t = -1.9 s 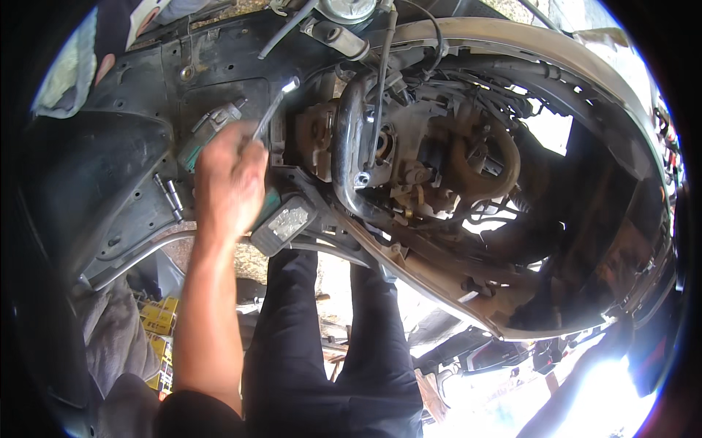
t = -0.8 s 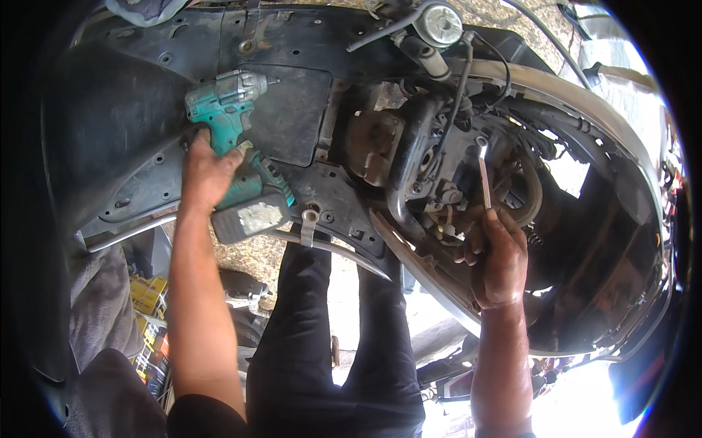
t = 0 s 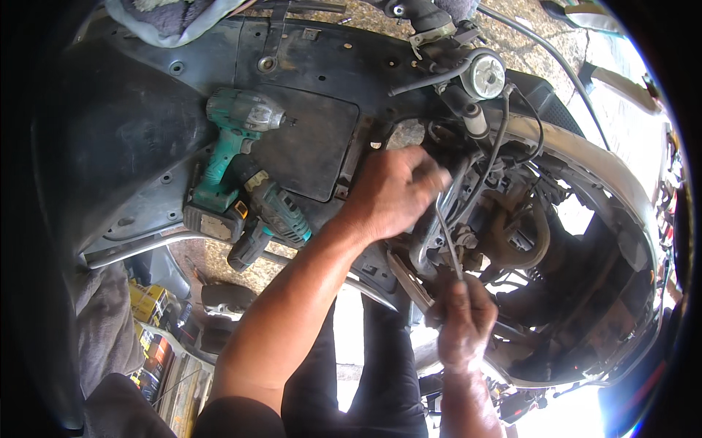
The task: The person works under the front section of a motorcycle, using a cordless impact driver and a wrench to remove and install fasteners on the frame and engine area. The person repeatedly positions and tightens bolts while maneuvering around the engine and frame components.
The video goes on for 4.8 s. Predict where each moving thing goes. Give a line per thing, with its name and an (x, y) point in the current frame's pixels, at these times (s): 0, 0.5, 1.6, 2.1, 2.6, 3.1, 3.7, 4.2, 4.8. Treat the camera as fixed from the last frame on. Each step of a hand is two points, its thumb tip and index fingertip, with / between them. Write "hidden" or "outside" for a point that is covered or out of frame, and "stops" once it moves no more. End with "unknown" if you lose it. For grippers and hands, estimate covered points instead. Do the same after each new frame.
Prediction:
silver ring wrench: (449, 239) (500, 233) hidden hidden hidden hidden hidden hidden hidden
left hand: (429, 167)/(422, 169) (433, 151)/(440, 133) (422, 134)/(424, 128) (419, 124)/(422, 131) (415, 130)/(414, 135) (411, 120)/(414, 133) (440, 136)/(436, 141) (430, 142)/(433, 145) (423, 143)/(416, 148)
right hand: (464, 278)/(442, 285) (504, 263)/(483, 285) (464, 174)/(455, 189) (463, 170)/(454, 183) (439, 182)/(443, 186) (432, 186)/(440, 170) (432, 182)/(444, 160) (436, 186)/(447, 162) (448, 175)/(457, 165)

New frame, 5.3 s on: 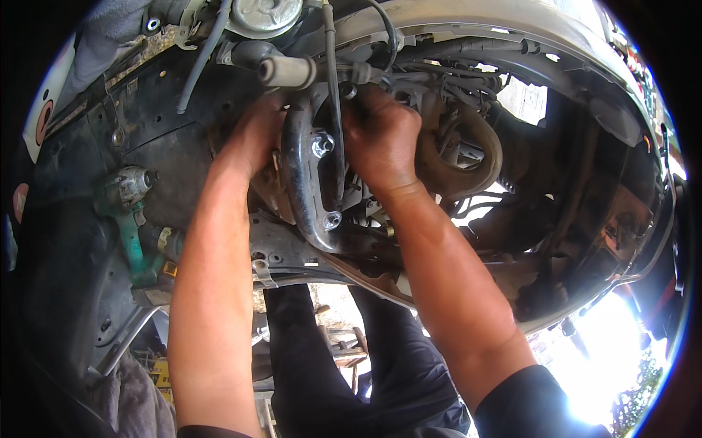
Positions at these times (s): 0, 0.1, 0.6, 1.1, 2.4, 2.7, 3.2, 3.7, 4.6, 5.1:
left hand: (300, 110)/(307, 103) (301, 108)/(307, 102) (298, 105)/(304, 92) (291, 107)/(307, 96) (299, 106)/(305, 93) (302, 105)/(309, 99) (300, 107)/(307, 91) (295, 109)/(300, 105) (295, 108)/(297, 103) (283, 107)/(288, 101)
right hand: (338, 105)/(351, 104) (342, 100)/(352, 97) (327, 126)/(328, 102) (315, 152)/(306, 119) (330, 136)/(329, 116) (326, 139)/(327, 111) (325, 142)/(322, 121) (336, 116)/(345, 107) (327, 150)/(325, 129) (334, 115)/(337, 102)

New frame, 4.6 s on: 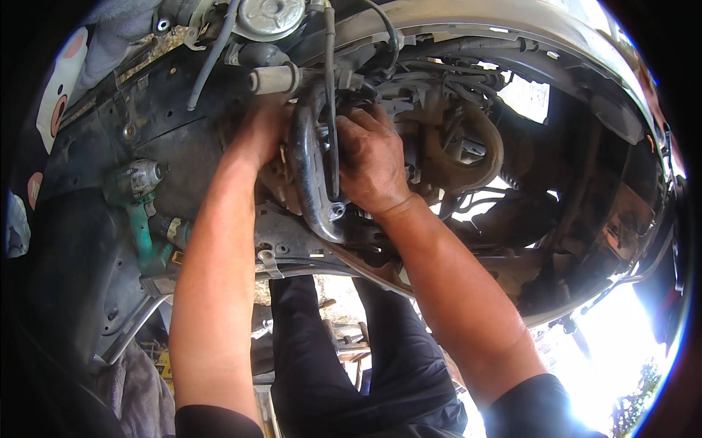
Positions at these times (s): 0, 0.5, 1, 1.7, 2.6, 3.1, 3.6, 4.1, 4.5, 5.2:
left hand: (302, 104)/(305, 100) (290, 103)/(295, 98) (318, 68)/(317, 73) (300, 83)/(295, 90) (281, 115)/(278, 117) (291, 112)/(283, 106) (288, 113)/(285, 112) (288, 100)/(287, 106) (285, 95)/(286, 108) (176, 230)/(199, 216)
right hand: (333, 145)/(331, 124) (340, 111)/(342, 98) (551, 93)/(533, 109) (473, 99)/(471, 111) (477, 94)/(480, 106) (479, 99)/(481, 100) (477, 106)/(478, 101) (473, 107)/(477, 95) (471, 96)/(478, 100) (183, 211)/(199, 212)

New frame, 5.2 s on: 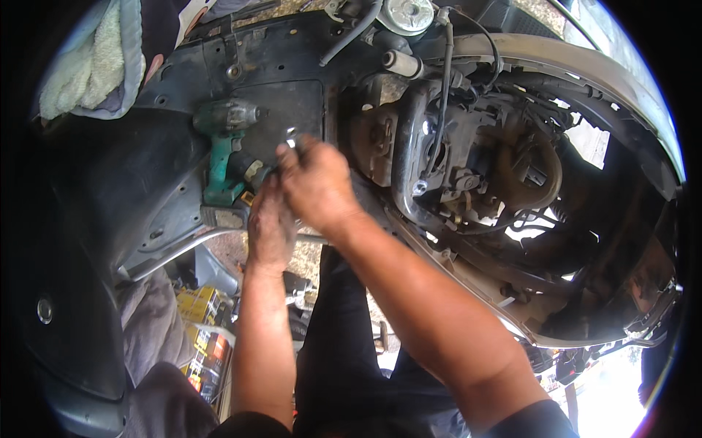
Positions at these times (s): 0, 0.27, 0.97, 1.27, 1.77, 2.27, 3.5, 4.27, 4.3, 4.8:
silver ring wrench: (291, 148) (246, 147) (244, 147) (244, 147) (244, 147) (244, 147) (249, 138) (377, 168) (376, 160) (362, 109)
left hand: (263, 167)/(286, 163) (246, 166)/(244, 158) (414, 98)/(412, 101) (414, 71)/(417, 72) (414, 84)/(416, 78) (412, 87)/(418, 90) (262, 145)/(251, 133) (368, 168)/(361, 152) (363, 156)/(355, 135) (363, 130)/(361, 126)
right hand: (282, 148)/(293, 157) (393, 163)/(393, 155) (431, 163)/(408, 133) (412, 144)/(403, 124) (406, 157)/(404, 125) (406, 164)/(396, 107) (439, 162)/(423, 127) (413, 187)/(408, 173) (417, 181)/(410, 171) (515, 164)/(515, 146)

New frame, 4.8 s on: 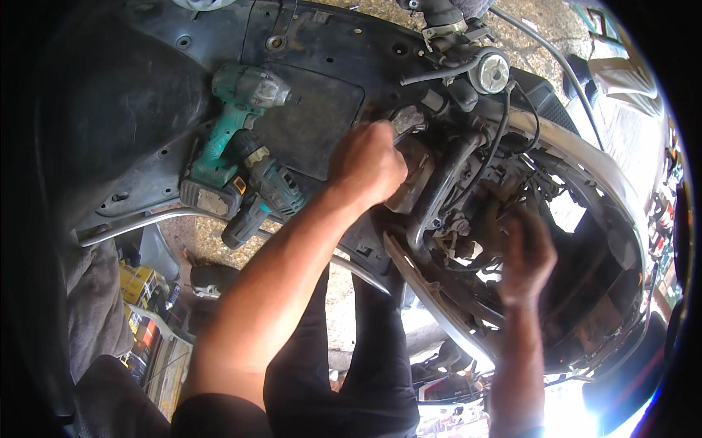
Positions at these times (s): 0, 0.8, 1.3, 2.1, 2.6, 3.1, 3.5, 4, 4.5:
left hand: (389, 152)/(386, 147) (396, 136)/(410, 126) (438, 128)/(427, 127) (387, 121)/(393, 109) (370, 124)/(380, 115) (411, 114)/(415, 106) (374, 126)/(388, 118) (371, 132)/(398, 126) (418, 102)/(437, 96)
right hand: (513, 220)/(516, 206) (533, 207)/(539, 199) (533, 201)/(536, 197) (525, 202)/(526, 181) (532, 191)/(545, 181) stops

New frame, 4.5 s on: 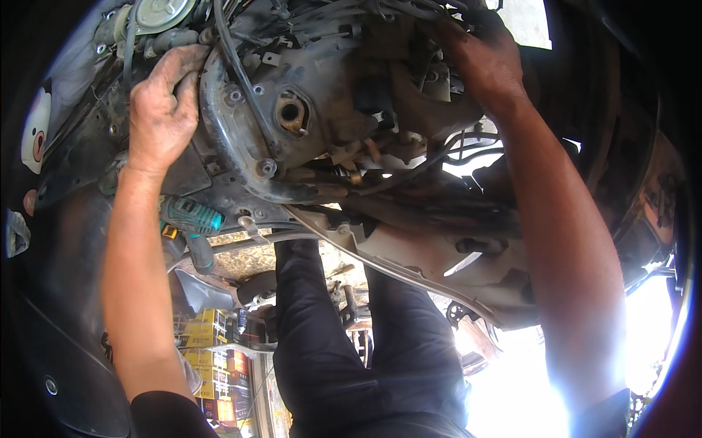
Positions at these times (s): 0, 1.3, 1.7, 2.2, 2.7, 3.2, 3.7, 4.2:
silver ring wrench: hidden hidden hidden hidden (142, 186) (150, 151) stops
left hand: (186, 76)/(197, 51) (191, 124)/(200, 108) (194, 122)/(212, 104) (183, 106)/(187, 92) (139, 214)/(131, 207) unknown
right hand: (436, 19)/outside (441, 18)/outside (441, 19)/outside (444, 16)/outside (442, 25)/(452, 18) (439, 17)/(458, 6) (438, 31)/(456, 21) (317, 99)/(296, 61)

